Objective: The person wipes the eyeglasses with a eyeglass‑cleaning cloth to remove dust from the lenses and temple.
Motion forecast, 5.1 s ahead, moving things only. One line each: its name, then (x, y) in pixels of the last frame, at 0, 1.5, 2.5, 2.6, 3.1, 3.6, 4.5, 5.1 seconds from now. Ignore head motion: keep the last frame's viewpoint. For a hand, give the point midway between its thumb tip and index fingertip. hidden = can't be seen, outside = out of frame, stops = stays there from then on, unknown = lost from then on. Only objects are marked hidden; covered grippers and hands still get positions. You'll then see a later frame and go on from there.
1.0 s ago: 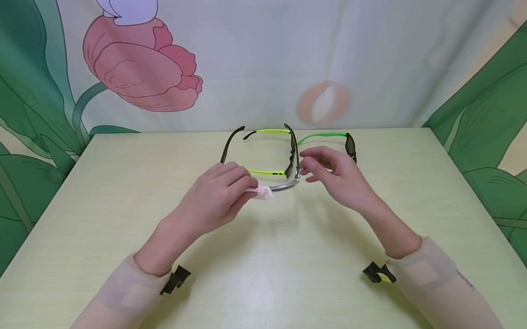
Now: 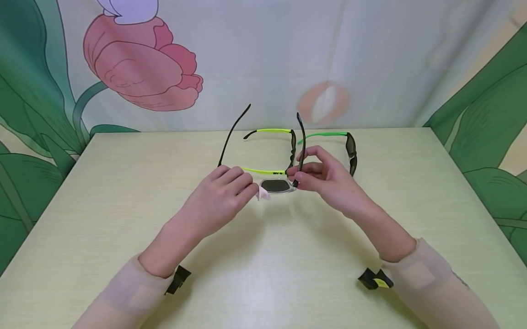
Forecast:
pale pink cleaning cloth: (262, 192) (266, 197) (265, 191) (266, 192) (273, 194) (276, 192) (268, 186) (278, 187)
left hand: (245, 184) (254, 188) (257, 190) (258, 190) (264, 191) (267, 190) (258, 185) (266, 185)
right hand: (288, 169) (281, 178) (281, 176) (281, 176) (279, 175) (280, 176) (282, 175) (284, 172)

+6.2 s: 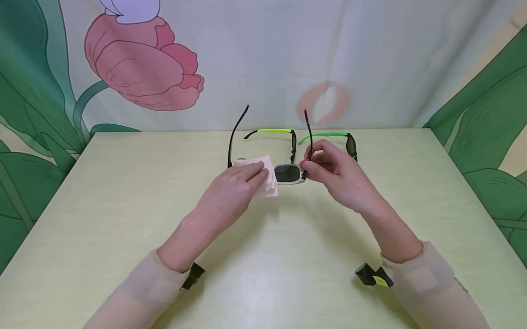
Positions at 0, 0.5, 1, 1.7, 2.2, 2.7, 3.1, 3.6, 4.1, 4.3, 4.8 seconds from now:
clear-framed sunglasses with black temples: (275, 171) (275, 172) (274, 174) (271, 173) (272, 171) (272, 171) (272, 172) (275, 175) (279, 176) (281, 177) (289, 177)
left hand: (254, 177) (251, 179) (244, 182) (250, 177) (250, 178) (249, 179) (251, 177) (253, 183) (254, 185) (255, 187) (250, 186)
right hand: (294, 164) (297, 162) (294, 163) (292, 164) (293, 162) (292, 163) (294, 162) (294, 159) (297, 151) (299, 151) (304, 147)

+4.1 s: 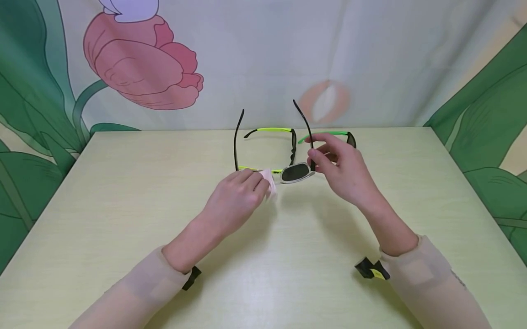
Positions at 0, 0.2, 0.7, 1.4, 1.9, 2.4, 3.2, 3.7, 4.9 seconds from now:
clear-framed sunglasses with black temples: (279, 175) (281, 176) (289, 176) (301, 189) (303, 191) (302, 180) (307, 166) (308, 163) (308, 168)
pale pink cleaning cloth: (268, 180) (268, 181) (266, 180) (272, 194) (274, 204) (278, 206) (289, 199) (289, 198) (289, 207)
left hand: (254, 184) (254, 186) (250, 185) (251, 194) (257, 200) (260, 199) (271, 192) (272, 192) (275, 201)
right hand: (297, 149) (298, 149) (304, 146) (304, 149) (303, 153) (299, 156) (296, 158) (296, 157) (296, 162)

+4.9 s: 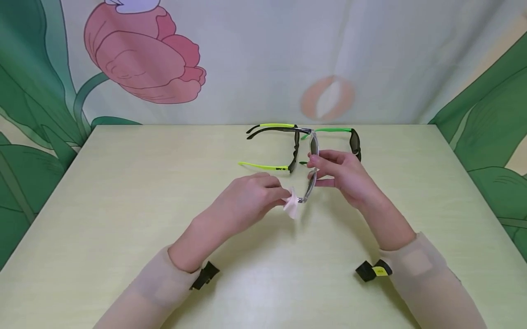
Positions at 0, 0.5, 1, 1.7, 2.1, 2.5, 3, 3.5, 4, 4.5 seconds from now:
clear-framed sunglasses with black temples: (311, 165) (318, 161) (323, 159) (322, 159) (315, 163) (308, 167) (311, 167) (316, 163) (322, 160) (327, 158)
pale pink cleaning cloth: (291, 205) (281, 195) (272, 189) (264, 179) (279, 196) (298, 206) (295, 207) (288, 201) (278, 192) (256, 176)
left hand: (278, 198) (269, 191) (261, 184) (253, 177) (269, 190) (284, 200) (281, 200) (276, 195) (268, 188) (250, 174)
right hand: (299, 159) (306, 156) (310, 153) (309, 153) (302, 158) (296, 161) (298, 161) (302, 159) (309, 156) (314, 154)

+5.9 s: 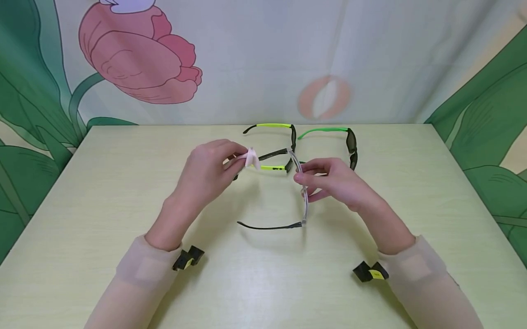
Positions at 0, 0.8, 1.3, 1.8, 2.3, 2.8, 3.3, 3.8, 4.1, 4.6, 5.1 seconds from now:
clear-framed sunglasses with black temples: (301, 186) (290, 197) (287, 200) (295, 190) (306, 177) (306, 175) (293, 185) (287, 191) (284, 195) (287, 195) (292, 192)
pale pink cleaning cloth: (251, 159) (263, 162) (265, 164) (255, 158) (243, 152) (241, 149) (255, 153) (262, 155) (266, 162) (262, 162) (253, 162)
left hand: (244, 159) (256, 164) (258, 166) (249, 160) (239, 155) (238, 151) (249, 156) (257, 159) (260, 161) (257, 163) (249, 163)
right hand: (288, 174) (276, 184) (274, 187) (282, 178) (292, 168) (294, 167) (282, 175) (276, 180) (273, 184) (275, 183) (279, 180)

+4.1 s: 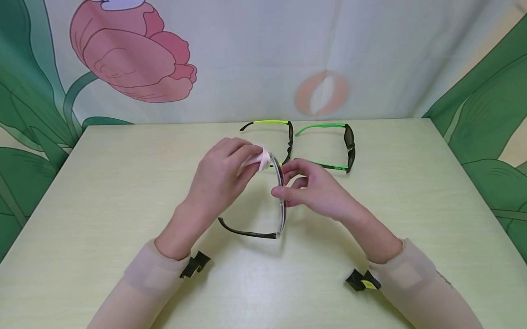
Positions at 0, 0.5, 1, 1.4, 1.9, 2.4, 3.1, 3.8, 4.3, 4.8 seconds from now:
clear-framed sunglasses with black temples: (281, 193) (284, 193) (289, 190) (293, 184) (292, 173) (289, 150) (264, 137) (246, 147) (241, 146) (235, 148)
pale pink cleaning cloth: (262, 160) (258, 160) (249, 160) (232, 162) (212, 163) (202, 172) (213, 194) (232, 212) (237, 215) (238, 218)
left hand: (256, 159) (253, 161) (245, 161) (231, 163) (213, 163) (206, 172) (215, 193) (228, 209) (231, 210) (230, 213)
right hand: (269, 181) (272, 181) (275, 177) (279, 173) (281, 164) (279, 145) (257, 134) (241, 145) (237, 146) (234, 147)

